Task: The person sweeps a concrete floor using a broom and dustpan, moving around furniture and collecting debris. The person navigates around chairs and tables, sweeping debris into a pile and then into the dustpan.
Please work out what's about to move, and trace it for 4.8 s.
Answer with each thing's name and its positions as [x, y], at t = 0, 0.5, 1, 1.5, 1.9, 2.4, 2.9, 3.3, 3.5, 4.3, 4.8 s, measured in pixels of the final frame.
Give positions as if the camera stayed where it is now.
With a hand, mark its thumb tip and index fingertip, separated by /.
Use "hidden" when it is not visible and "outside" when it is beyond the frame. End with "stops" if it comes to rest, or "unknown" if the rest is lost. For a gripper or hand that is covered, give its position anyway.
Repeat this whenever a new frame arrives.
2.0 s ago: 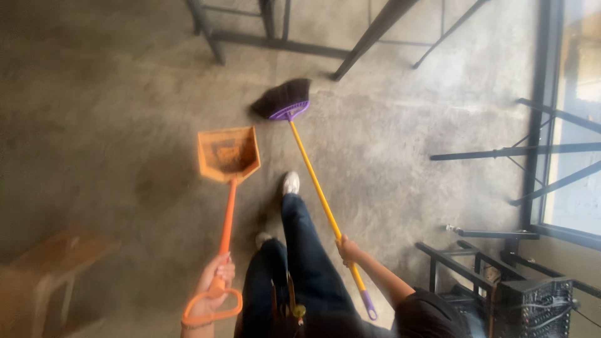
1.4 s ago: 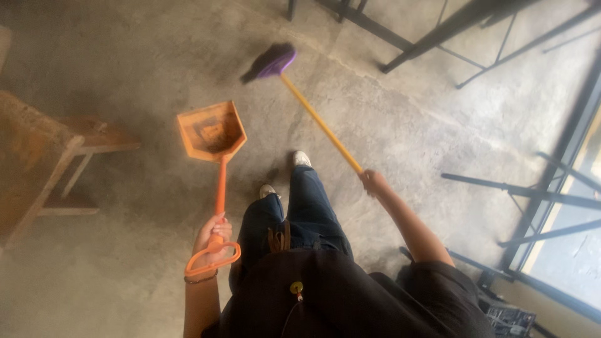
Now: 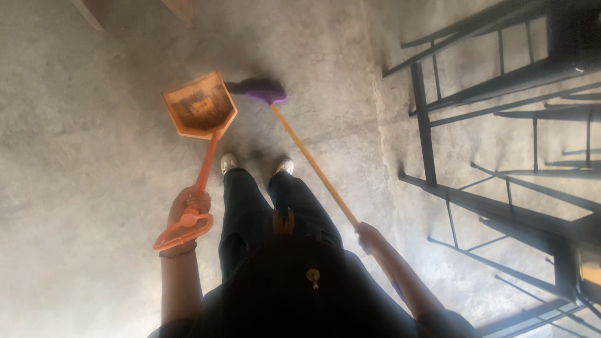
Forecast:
orange long-handled dustpan: [204, 115] [179, 111] [151, 110] [44, 140] [3, 115] [198, 70] [370, 202] [419, 281] [461, 310] outside outside
purple broom with yellow handle: [313, 164] [360, 192] [321, 128] [144, 91] [182, 112] [295, 170] [334, 285] [387, 327] outside outside outside
left hand: [193, 188]/[193, 195] [177, 184]/[180, 189] [158, 186]/[156, 196] [87, 203]/[89, 207] [64, 179]/[62, 186] [176, 145]/[171, 149] [310, 202]/[306, 206] [381, 262]/[376, 260] [419, 294]/[413, 293] outside outside
right hand: [356, 225]/[355, 231] [395, 242]/[402, 250] [367, 163]/[372, 161] [182, 92]/[193, 86] [237, 133]/[252, 137] [295, 234]/[296, 243] [310, 312]/[312, 307] outside/[377, 336] outside outside outside

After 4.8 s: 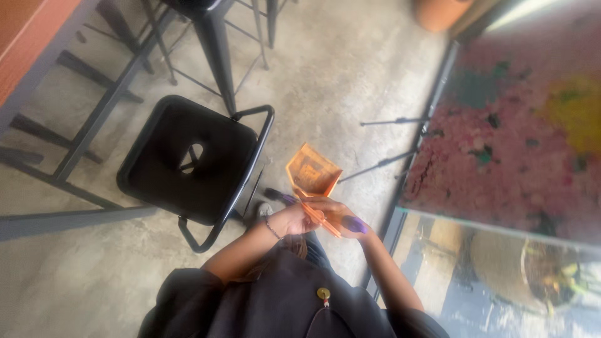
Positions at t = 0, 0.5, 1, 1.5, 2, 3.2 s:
orange long-handled dustpan: [312, 176] [302, 129] [288, 124] [300, 118] [278, 122] [236, 91]
purple broom with yellow handle: [324, 213] [328, 162] [308, 160] [288, 155] [285, 148] [241, 125]
black metal bar stool with low backrest: [193, 164] [193, 164] [193, 164] [183, 150] [185, 153] [110, 100]
left hand: [324, 205]/[327, 207] [315, 160]/[317, 170] [293, 148]/[298, 161] [241, 169]/[225, 163] [245, 177]/[246, 148] [132, 142]/[109, 163]
right hand: [316, 221]/[306, 207] [322, 177]/[307, 164] [291, 165]/[282, 154] [281, 148]/[275, 144] [278, 151]/[272, 144] [235, 117]/[223, 113]

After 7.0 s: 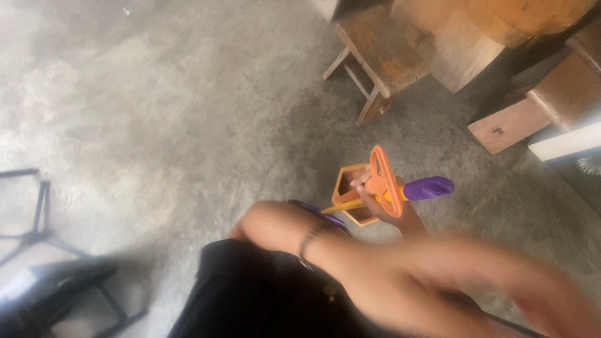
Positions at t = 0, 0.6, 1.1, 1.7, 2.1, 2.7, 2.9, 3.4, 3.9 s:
orange long-handled dustpan: [362, 192] [304, 20] outside [239, 15] [235, 22] [214, 1] outside outside outside
purple broom with yellow handle: [352, 204] [315, 49] [289, 20] [287, 107] [290, 137] [277, 125] [275, 53] [274, 37] [282, 71]
right hand: [356, 177]/[360, 165] [301, 36]/[293, 44] [286, 24]/[279, 18] [271, 132]/[278, 125] [284, 165]/[285, 170] [278, 157]/[279, 162] [276, 77]/[280, 82] [268, 67]/[273, 75] [274, 88]/[276, 100]

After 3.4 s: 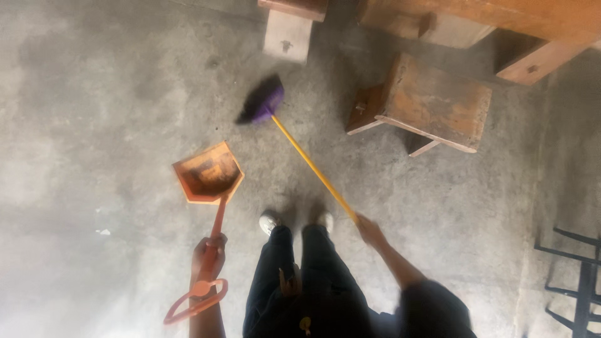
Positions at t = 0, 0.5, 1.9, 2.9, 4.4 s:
orange long-handled dustpan: [211, 180] [217, 146] [101, 177] [122, 166] outside
purple broom with yellow handle: [314, 167] [345, 192] [234, 143] [264, 118] outside
left hand: [213, 236]/[217, 231] [206, 199]/[214, 196] [134, 231]/[138, 225] [140, 220]/[146, 212] outside
right hand: [352, 216]/[352, 211] [377, 235]/[378, 236] [275, 130]/[277, 128] [311, 152]/[316, 155] [170, 18]/[178, 28]

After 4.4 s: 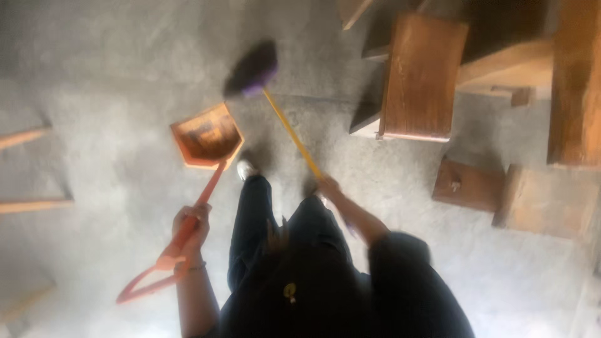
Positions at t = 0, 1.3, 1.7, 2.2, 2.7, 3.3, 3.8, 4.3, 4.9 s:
orange long-handled dustpan: [209, 144] [212, 46] [187, 37] [136, 41] [99, 13] outside outside [18, 4] outside
purple broom with yellow handle: [295, 138] [309, 20] [292, 10] [219, 26] outside outside outside outside outside
left hand: [193, 204]/[202, 198] [189, 92]/[206, 93] [174, 90]/[182, 89] [134, 79]/[134, 78] [123, 68]/[121, 68] [90, 6]/[102, 0] [51, 22]/[55, 25] [49, 60]/[54, 58] [25, 21]/[39, 21]
right hand: [311, 172]/[315, 175] [319, 55]/[321, 62] [340, 67]/[342, 60] [262, 32]/[261, 33] outside outside outside outside [204, 14]/[197, 4]

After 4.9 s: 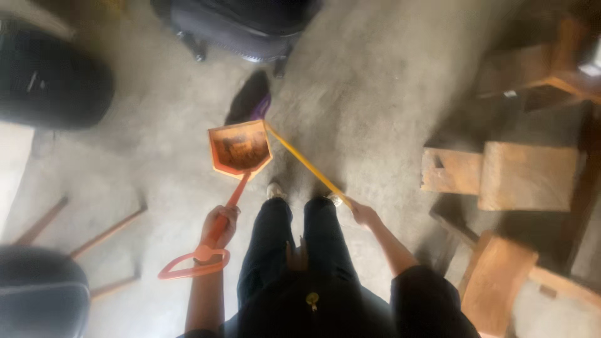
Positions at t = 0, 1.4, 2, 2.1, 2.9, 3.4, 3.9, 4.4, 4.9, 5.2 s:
orange long-handled dustpan: [241, 154] [325, 149] [357, 128] [370, 125] [425, 69] [450, 72] [451, 144] [407, 228] [398, 324] outside
purple broom with yellow handle: [308, 164] [421, 141] [410, 200] [398, 227] [453, 104] [424, 160] [356, 218] [317, 263] outside outside
left hand: [226, 204]/[234, 204] [294, 191]/[301, 189] [325, 163]/[331, 164] [335, 155]/[346, 157] [393, 79]/[393, 86] [408, 70]/[406, 73] [406, 120]/[403, 124] [388, 209]/[386, 209] [391, 287]/[390, 286] [410, 328]/[406, 328]
right hand: [350, 206]/[343, 191] [448, 166]/[442, 150] [410, 272]/[408, 268] [398, 302]/[398, 298] [443, 145]/[444, 142] [395, 210]/[393, 209] [327, 255]/[326, 255] [259, 283]/[256, 285] [291, 335]/outside outside

